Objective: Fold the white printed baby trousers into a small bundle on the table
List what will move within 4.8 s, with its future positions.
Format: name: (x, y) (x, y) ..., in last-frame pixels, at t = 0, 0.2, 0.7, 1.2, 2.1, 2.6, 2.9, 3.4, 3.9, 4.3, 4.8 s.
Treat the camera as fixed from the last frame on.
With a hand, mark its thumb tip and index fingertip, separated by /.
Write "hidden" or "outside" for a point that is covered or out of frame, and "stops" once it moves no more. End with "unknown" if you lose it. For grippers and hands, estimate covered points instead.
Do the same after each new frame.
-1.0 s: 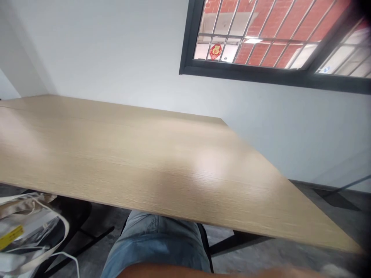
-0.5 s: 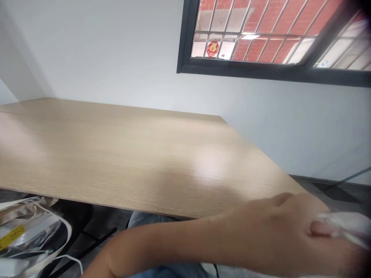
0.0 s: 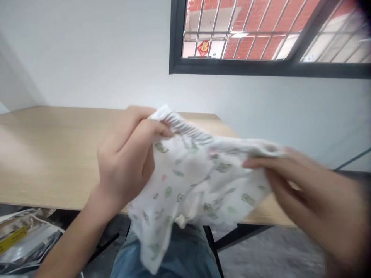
white printed baby trousers: (194, 181) (168, 188) (175, 182) (176, 175) (175, 177) (174, 173) (176, 174) (161, 172) (153, 179) (180, 188) (178, 184)
left hand: (147, 131)/(166, 137) (139, 156)/(149, 154) (159, 151)/(157, 145) (155, 168)/(158, 163) (210, 195)/(203, 182) (232, 220)/(227, 201) (233, 217)/(228, 200) (184, 204)/(185, 183) (132, 212)/(141, 201) (176, 189)/(179, 183) (172, 236)/(180, 212)

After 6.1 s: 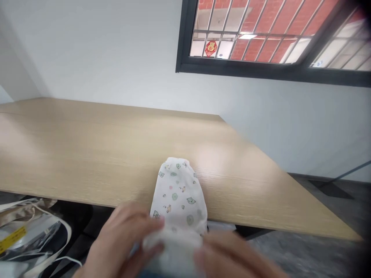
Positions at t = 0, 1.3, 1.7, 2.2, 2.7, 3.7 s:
white printed baby trousers: (179, 207) (180, 185) (175, 185) (179, 211) (182, 191) (178, 187)
left hand: (157, 245)/(161, 234) (196, 158)/(197, 156) (176, 178)/(183, 174) (158, 223)/(168, 224) (166, 177)/(166, 166) (166, 186)/(164, 186)
right hand: (204, 261)/(181, 247) (164, 238)/(163, 203) (179, 194)/(174, 186) (212, 240)/(192, 224) (198, 177)/(196, 168) (191, 190)/(187, 199)

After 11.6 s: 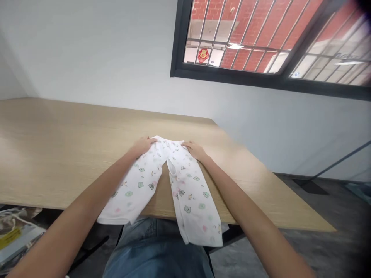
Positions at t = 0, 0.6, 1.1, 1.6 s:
white printed baby trousers: (168, 179) (169, 170) stops
left hand: (155, 146)/(153, 142) (148, 132)/(147, 131) unknown
right hand: (187, 145)/(181, 146) (192, 141)/(188, 139) (206, 132)/(204, 134) unknown

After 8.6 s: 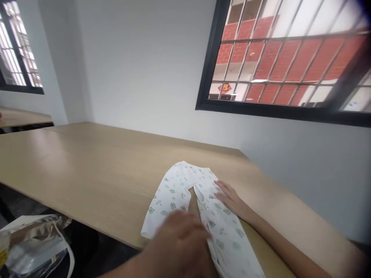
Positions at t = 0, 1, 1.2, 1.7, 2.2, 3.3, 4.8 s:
white printed baby trousers: (196, 205) (196, 219) (192, 216) (193, 213) (191, 209) (195, 225) (201, 251)
left hand: (193, 240)/(205, 234) (207, 251)/(207, 234) (265, 267)/(249, 238) outside (241, 267)/(242, 243) (194, 224)/(195, 222) outside/(183, 275)
right hand: (217, 191)/(213, 183) (190, 173)/(185, 171) (206, 185)/(200, 178) (211, 179)/(206, 172) (213, 174)/(210, 168) (187, 189)/(180, 186) outside

